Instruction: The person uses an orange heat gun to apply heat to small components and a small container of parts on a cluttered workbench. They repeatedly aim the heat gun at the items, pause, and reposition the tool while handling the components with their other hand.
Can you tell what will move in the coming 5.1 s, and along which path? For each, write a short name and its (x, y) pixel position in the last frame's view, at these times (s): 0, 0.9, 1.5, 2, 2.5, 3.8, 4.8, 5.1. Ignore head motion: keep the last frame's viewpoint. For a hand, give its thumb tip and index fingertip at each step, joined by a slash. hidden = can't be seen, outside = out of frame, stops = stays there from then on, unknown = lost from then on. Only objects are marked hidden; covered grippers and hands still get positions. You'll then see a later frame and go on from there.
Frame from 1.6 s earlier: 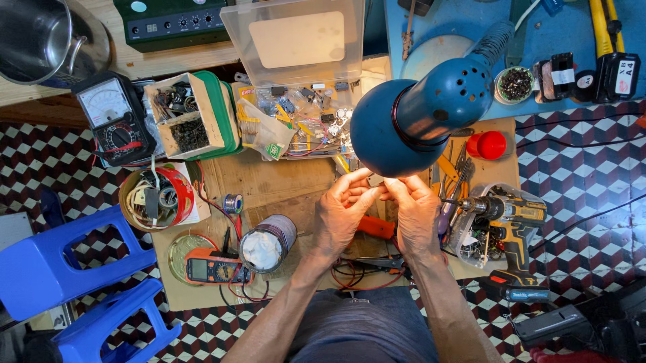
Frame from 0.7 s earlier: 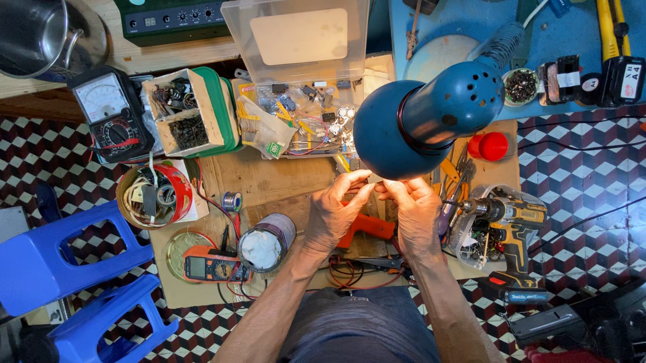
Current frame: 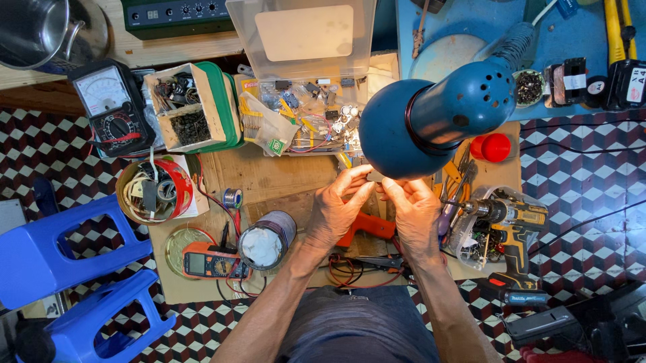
orange heat gun with display: (367, 226) (367, 226) (342, 217) (423, 279) (494, 287) (482, 285) (442, 241) (445, 240)
tin can with white wadding: (266, 242) (266, 242) (266, 242) (266, 242) (274, 233) (309, 234) (313, 227) (314, 228)
left hand: (372, 188)/(369, 167) (365, 190)/(366, 171) (245, 208)/(238, 192) (242, 225)/(225, 211) (293, 227)/(261, 202) (330, 247)/(304, 206) (332, 239)/(305, 202) (331, 240)/(304, 202)
right hand: (387, 181)/(384, 171) (385, 188)/(385, 170) (363, 224)/(359, 198) (392, 269)/(399, 246) (444, 282)/(446, 266) (458, 291)/(456, 282) (429, 253)/(427, 242) (428, 253)/(432, 246)

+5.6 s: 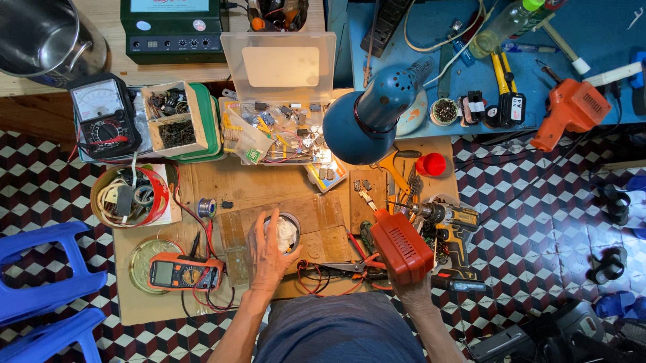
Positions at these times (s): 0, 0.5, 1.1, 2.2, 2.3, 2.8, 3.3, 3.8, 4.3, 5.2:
orange heat gun with display: (402, 248) (404, 258) (449, 230) (505, 175) (511, 186) (538, 223) (441, 213) (404, 219) (407, 234) (412, 239)
small round container of metal bits: (443, 111) (443, 111) (443, 111) (443, 111) (443, 111) (438, 111) (340, 178) (331, 181) (339, 183) (336, 188)
left hand: (299, 248)/(276, 210) (301, 246)/(278, 208) (298, 249)/(275, 210) (368, 233)/(356, 196) (411, 195)/(405, 159) (443, 127)/(434, 107) (351, 188)/(332, 165) (341, 193)/(322, 166) (348, 198)/(334, 170) (347, 202)/(332, 174)
right hand: (381, 254)/(375, 239) (393, 276)/(392, 267) (410, 240)/(408, 234) (466, 174)/(464, 175) (472, 185)/(469, 183) (493, 221)/(493, 216) (410, 224)/(408, 215) (376, 235)/(376, 235) (388, 250)/(375, 239) (381, 259)/(382, 240)

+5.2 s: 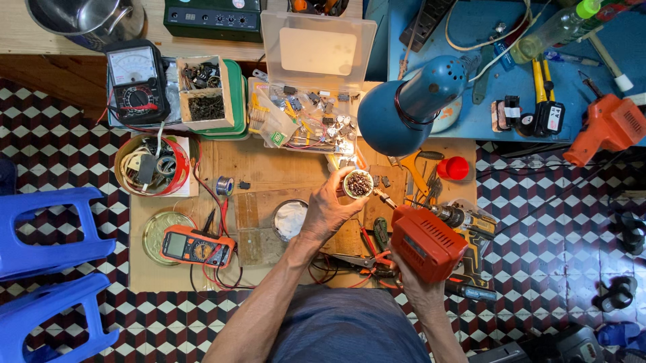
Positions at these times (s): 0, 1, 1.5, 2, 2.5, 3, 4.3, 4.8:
orange heat gun with display: (426, 243) (419, 244) (424, 246) (425, 247) (425, 249) (425, 250) (438, 249) (433, 241)
small round container of metal bits: (357, 184) (360, 190) (365, 191) (366, 193) stops
left hand: (367, 198)/(355, 169) (365, 209)/(358, 172) (370, 209)/(362, 173) (370, 211)/(364, 174) (370, 212)/(363, 175) (373, 212)/(365, 175) (378, 213)/(370, 181) (376, 211)/(367, 180)
right hand: (392, 259)/(395, 241) (388, 261)/(387, 258) (389, 261)/(388, 253) (389, 259)/(389, 253) (390, 261)/(390, 256) (390, 264)/(388, 258) (403, 258)/(402, 252) (398, 253)/(398, 253)

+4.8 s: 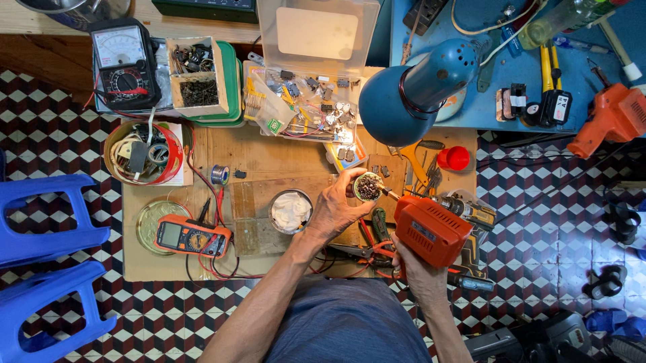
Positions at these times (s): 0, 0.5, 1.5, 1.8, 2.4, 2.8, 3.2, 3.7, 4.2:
orange heat gun with display: (430, 231) (430, 230) (436, 247) (443, 230) (439, 233) (452, 229) (437, 236) (445, 233) (445, 228)
small round container of metal bits: (368, 187) (370, 183) (369, 183) (364, 183) (365, 181) (353, 184) (344, 193) (349, 205) (334, 208)
left hand: (375, 201)/(366, 171) (377, 200)/(367, 167) (377, 199)/(367, 168) (371, 196)/(361, 167) (374, 197)/(362, 168) (362, 198)/(348, 170) (350, 206)/(337, 179) (354, 212)/(344, 191) (340, 216)/(328, 194)
right hand: (396, 243)/(396, 242) (396, 242)/(395, 241) (394, 257)/(397, 241) (412, 238)/(405, 230) (431, 233)/(410, 228) (413, 235)/(412, 223) (398, 252)/(396, 233) (408, 246)/(411, 228) (432, 240)/(413, 238)

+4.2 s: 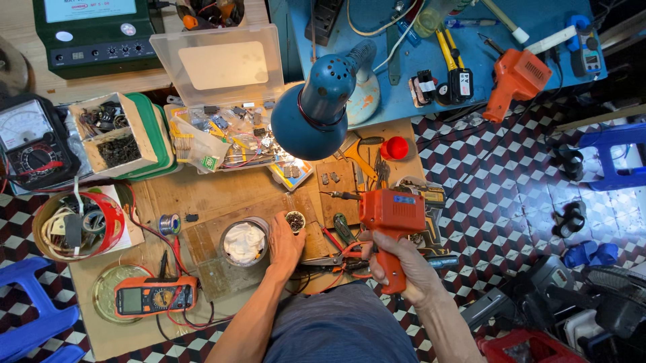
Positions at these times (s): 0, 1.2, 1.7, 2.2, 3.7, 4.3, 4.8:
orange heat gun with display: (392, 216) (375, 214) (376, 217) (376, 216) (372, 217) (360, 220) (385, 229)
left hand: (303, 227)/(286, 209) (376, 227)/(362, 189) (355, 217)/(349, 189) (334, 202)/(344, 194) (337, 204)/(341, 196) (321, 197)/(327, 200) (315, 211)/(335, 208)
right hand: (382, 230)/(366, 232) (387, 233)/(364, 228) (372, 238)/(354, 244) (347, 236)/(345, 232) (355, 239)/(347, 239) (335, 241)/(335, 251) (352, 244)/(357, 231)

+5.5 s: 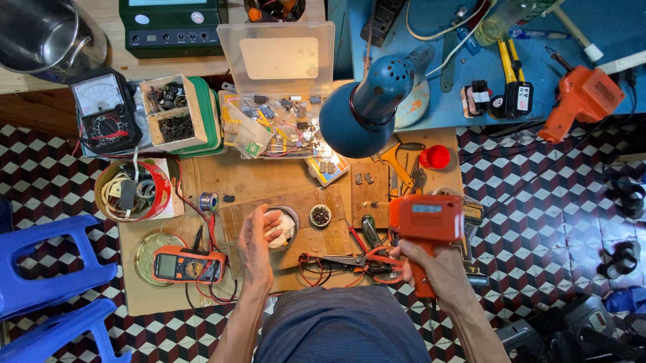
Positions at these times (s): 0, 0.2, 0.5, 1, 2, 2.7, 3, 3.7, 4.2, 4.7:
orange heat gun with display: (425, 223) (433, 213) (422, 214) (418, 216) (376, 229) (363, 234) (363, 234) (380, 263) (397, 278) (404, 268)
left hand: (257, 213)/(267, 207) (243, 210)/(251, 204) (262, 212)/(266, 205) (273, 213)/(275, 206) (271, 229)/(269, 220) (257, 245)/(255, 236) (260, 242)/(258, 232) (264, 237)/(262, 227) (293, 247)/(276, 217) (291, 249)/(275, 216)
right hand: (408, 235)/(401, 230) (406, 226)/(399, 224) (397, 233)/(390, 233) (395, 235)/(388, 233) (354, 248)/(357, 258) (343, 251)/(347, 257) (343, 252)/(348, 261) (358, 284)/(349, 269) (367, 286)/(372, 270) (384, 281)/(372, 265)

